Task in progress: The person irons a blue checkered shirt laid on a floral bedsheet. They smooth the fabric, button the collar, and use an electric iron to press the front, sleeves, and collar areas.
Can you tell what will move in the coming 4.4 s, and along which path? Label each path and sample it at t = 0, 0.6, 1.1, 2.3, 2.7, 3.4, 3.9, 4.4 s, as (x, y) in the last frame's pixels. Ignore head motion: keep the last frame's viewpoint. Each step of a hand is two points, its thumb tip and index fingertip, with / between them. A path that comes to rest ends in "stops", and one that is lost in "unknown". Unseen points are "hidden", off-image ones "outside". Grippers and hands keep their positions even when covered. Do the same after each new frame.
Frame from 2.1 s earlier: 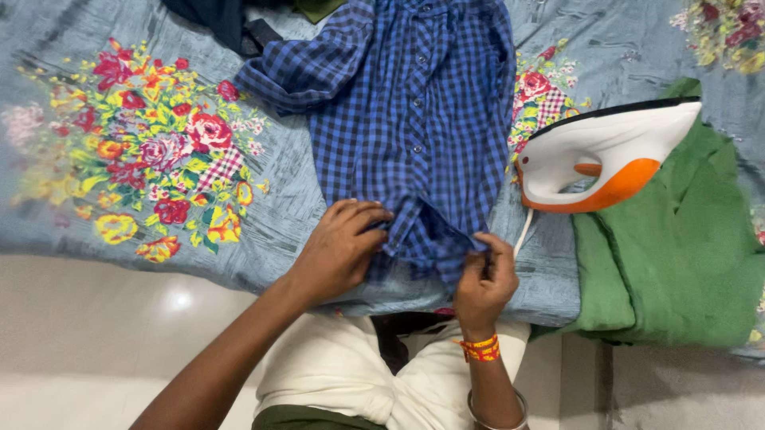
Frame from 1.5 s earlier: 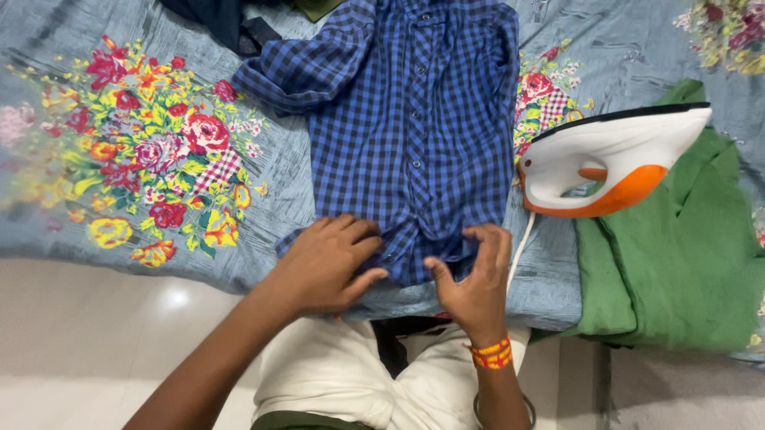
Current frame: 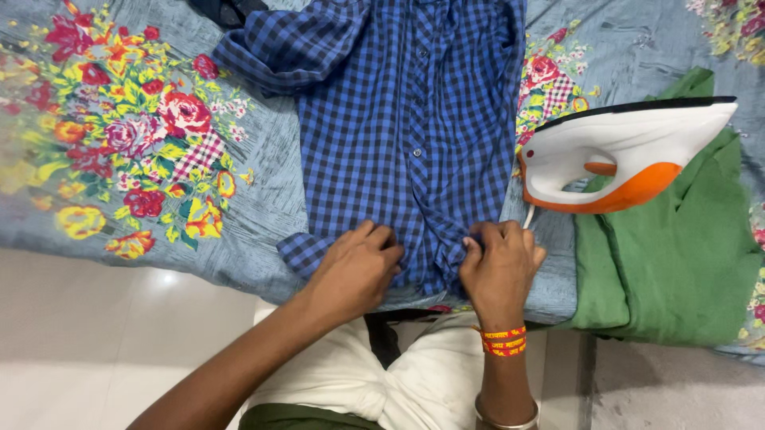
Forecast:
blue checkered shirt: (410, 119) (412, 125) (410, 120) (408, 124) (408, 126) (409, 125) (410, 142) (416, 183)
left hand: (395, 270)/(394, 259) (412, 243)/(409, 235) (408, 246)/(406, 233) (400, 242)/(397, 232) (399, 244)/(399, 236) (401, 241)/(399, 234) (360, 278)/(354, 237) (316, 261)/(324, 248)
right hand: (469, 241)/(476, 232) (429, 249)/(433, 238) (421, 248)/(431, 240) (429, 259)/(418, 246) (410, 250)/(412, 240) (418, 249)/(433, 222) (478, 302)/(475, 271) (515, 282)/(533, 281)

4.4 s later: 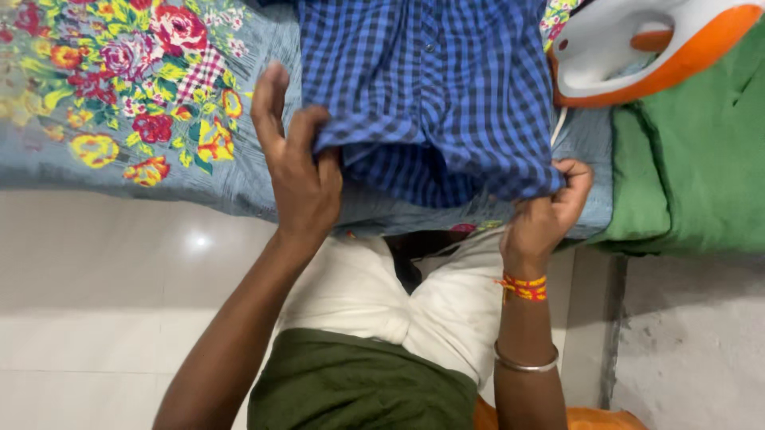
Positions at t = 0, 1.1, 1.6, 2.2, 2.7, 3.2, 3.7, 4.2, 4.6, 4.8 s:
blue checkered shirt: (424, 54) (418, 39) (409, 28) (410, 19) (404, 40) (397, 49) (401, 55) (402, 55) (395, 56) (393, 34)
left hand: (319, 149)/(326, 128) (337, 168)/(300, 92) (320, 194)/(307, 140) (409, 250)/(395, 202) outside outside outside outside outside outside
right hand: (536, 174)/(557, 169) (487, 198)/(479, 160) (543, 192)/(549, 150) (460, 176)/(456, 168) (441, 14)/outside outside outside outside outside (508, 31)/outside

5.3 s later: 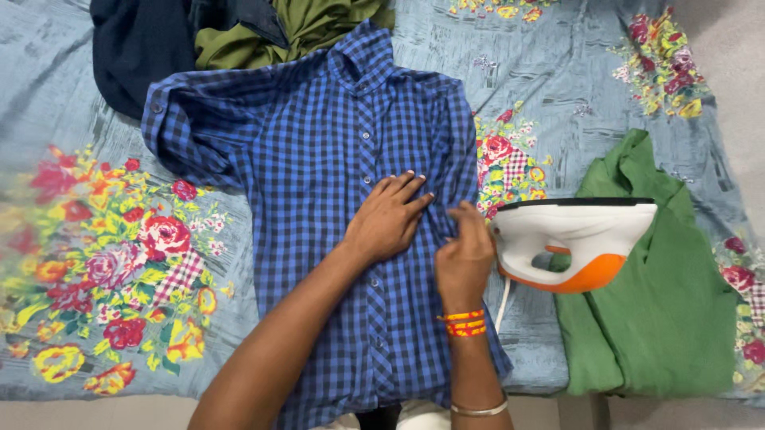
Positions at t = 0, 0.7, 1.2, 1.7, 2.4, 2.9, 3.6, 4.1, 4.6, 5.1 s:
blue checkered shirt: (359, 227) (354, 231) (355, 231) (337, 234) (306, 276) (286, 267) (254, 294) (266, 259) (313, 255) (314, 217)
left hand: (416, 215)/(430, 193) (410, 212)/(421, 193) (409, 198)/(410, 190) (358, 126)/(328, 108) (308, 309)/(317, 244) (112, 225)/(91, 227) (1, 236)/outside (173, 241)/(149, 185) (251, 212)/(237, 196) (289, 121)/(279, 88)
right hand: (460, 233)/(455, 208) (488, 154)/(492, 141) (500, 161)/(500, 139) (345, 273)/(307, 258) (306, 220)/(280, 157) (335, 153)/(330, 152) (500, 281)/(556, 314) (488, 255)/(543, 244) (430, 246)/(419, 212) (402, 167)/(408, 160)

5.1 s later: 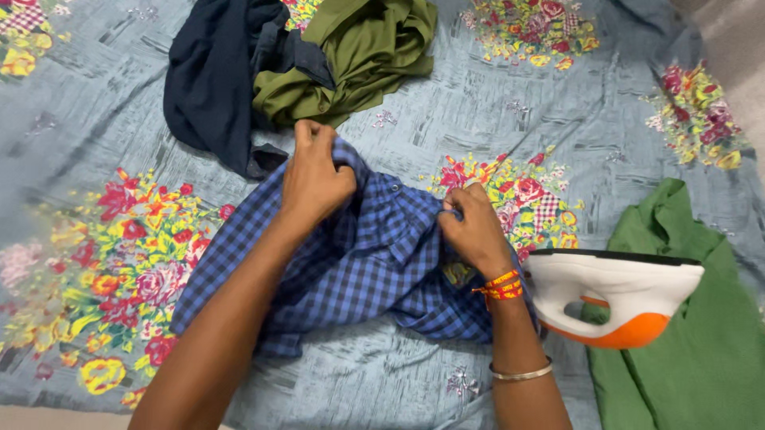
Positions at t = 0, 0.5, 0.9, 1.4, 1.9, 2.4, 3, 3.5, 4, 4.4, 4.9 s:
blue checkered shirt: (359, 257) (358, 254) (369, 231) (377, 214) (385, 230) (383, 267) (379, 278) (384, 288) (382, 288) (374, 278) (374, 269)
left hand: (343, 169)/(336, 140) (353, 156)/(340, 138) (375, 100)/(338, 52) (323, 290)/(309, 257) (281, 321)/(277, 299) (279, 333)/(244, 310) (232, 302)/(249, 278) (284, 362)/(267, 273) (284, 323)/(257, 287) (451, 323)/(455, 271) (459, 302)/(464, 261)
right hand: (442, 213)/(448, 206) (419, 231)/(421, 221) (469, 126)/(499, 98) (443, 306)/(449, 291) (466, 311)/(478, 305) (499, 357)/(506, 344) (520, 358)/(491, 319) (462, 378)/(494, 316) (503, 365)/(517, 350) (514, 342)/(526, 322) (565, 235)/(653, 201)

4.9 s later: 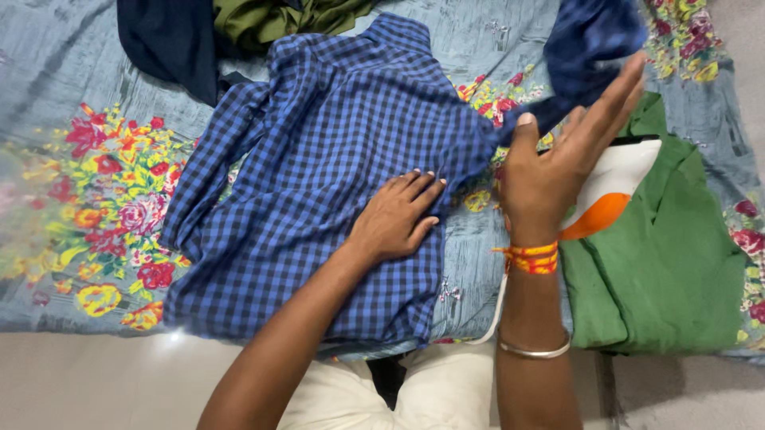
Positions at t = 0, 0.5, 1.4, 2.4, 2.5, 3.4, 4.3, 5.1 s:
blue checkered shirt: (347, 185) (353, 184) (363, 197) (357, 191) (356, 191) (363, 191) (381, 207) (379, 189)
left hand: (435, 222)/(440, 182) (406, 214)/(415, 193) (243, 206)/(194, 172) (119, 115)/(99, 97) (84, 90)/(36, 62) (291, 219)/(262, 177) (334, 42)/(323, 47) (330, 208)/(324, 171)
right hand: (530, 133)/(613, 82) (436, 268)/(460, 242) (422, 273)/(433, 243) (262, 230)/(246, 192) (249, 233)/(229, 195) (394, 255)/(418, 218) (444, 65)/(453, 65) (419, 218)/(435, 184)

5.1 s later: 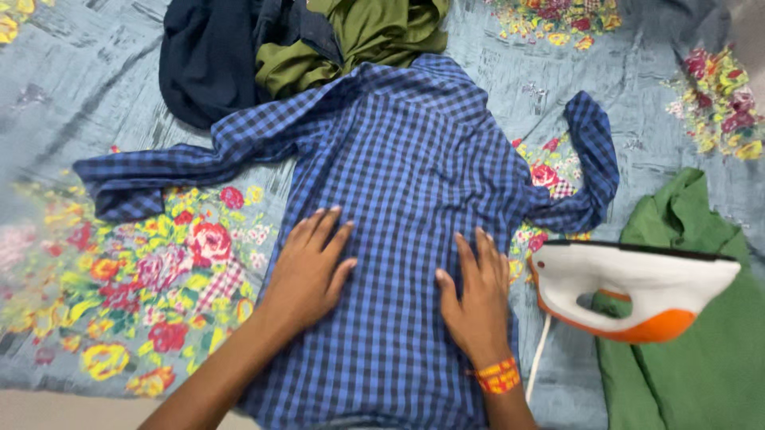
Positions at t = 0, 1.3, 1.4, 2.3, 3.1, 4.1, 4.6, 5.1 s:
blue checkered shirt: (400, 233) (395, 256) (396, 259) (391, 254) stops
white and orange electric iron: (625, 291) (625, 291) (625, 291) (623, 286) (457, 190) (426, 276) (385, 187) (351, 334)
left hand: (352, 258)/(347, 219) (339, 415)/(324, 393) (355, 396)/(342, 374) (441, 293)/(436, 253) (390, 236)/(385, 201) (345, 221)/(340, 188) (328, 213)/(320, 179) (326, 213)/(319, 181)
right hand: (444, 271)/(463, 236) (450, 407)/(452, 406) (487, 384)/(487, 381) (614, 325)/(700, 297) (469, 152)/(487, 131) (433, 243)/(446, 216) (389, 145)/(401, 125) (352, 307)/(366, 267)

